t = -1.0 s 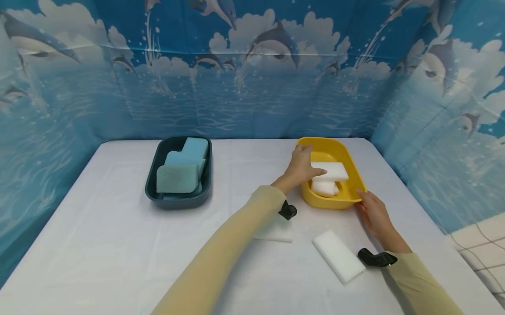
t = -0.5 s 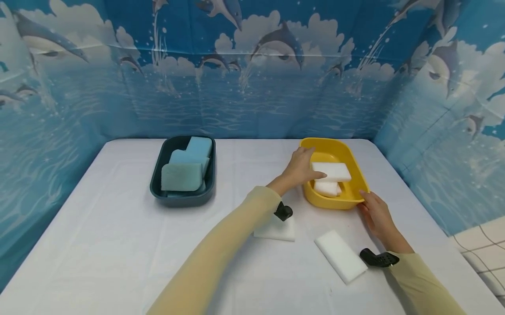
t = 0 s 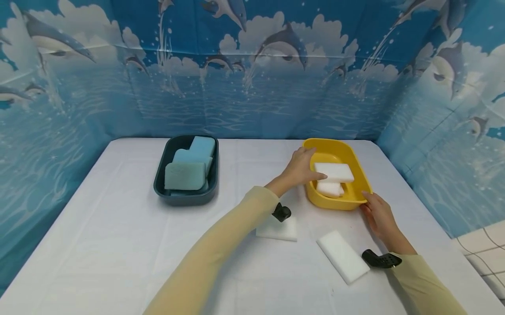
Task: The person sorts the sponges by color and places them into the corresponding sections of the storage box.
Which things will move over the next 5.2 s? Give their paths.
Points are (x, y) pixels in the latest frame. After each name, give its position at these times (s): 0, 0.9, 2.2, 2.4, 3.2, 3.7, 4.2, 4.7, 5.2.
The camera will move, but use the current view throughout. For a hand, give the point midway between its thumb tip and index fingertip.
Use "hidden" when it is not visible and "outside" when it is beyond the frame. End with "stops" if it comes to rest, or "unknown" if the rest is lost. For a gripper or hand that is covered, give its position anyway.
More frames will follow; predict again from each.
left hand: (329, 162) (325, 169) (313, 182) (307, 183) (291, 200) (283, 208) (281, 219) stops

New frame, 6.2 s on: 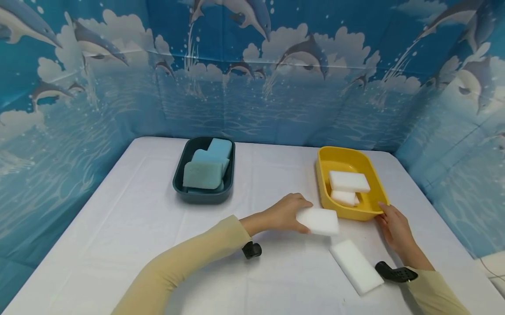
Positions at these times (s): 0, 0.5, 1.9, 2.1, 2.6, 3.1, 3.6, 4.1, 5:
white rectangular sponge: (318, 220) (333, 210) (352, 198) (355, 197) (354, 189) (351, 193) stops
left hand: (319, 219) (334, 210) (353, 196) (356, 195) (356, 188) (352, 181) (343, 182) (333, 185) (335, 191)

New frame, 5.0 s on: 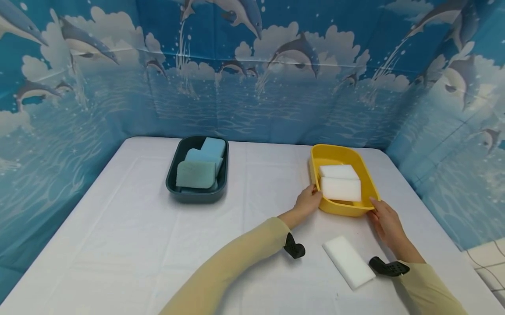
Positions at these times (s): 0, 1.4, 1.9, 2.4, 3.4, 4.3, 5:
white rectangular sponge: (349, 262) (349, 262) (348, 260) (348, 261) (360, 246) (356, 198) (348, 178)
right hand: (378, 197) (368, 255) (360, 269) (362, 270) (373, 255) (370, 205) (360, 185)

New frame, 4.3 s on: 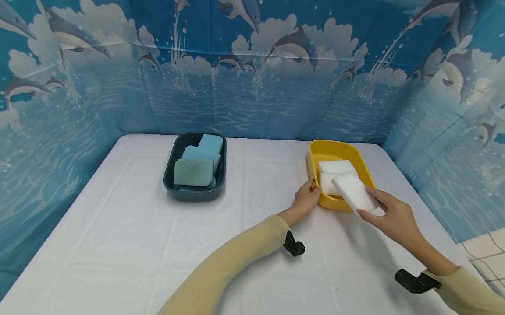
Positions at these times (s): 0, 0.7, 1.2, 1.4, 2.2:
white rectangular sponge: (355, 193) (347, 173) (340, 180) stops
left hand: (327, 183) (326, 183) (324, 181) (324, 182) (316, 182)
right hand: (369, 200) (358, 180) (355, 175) (355, 175) (361, 178)

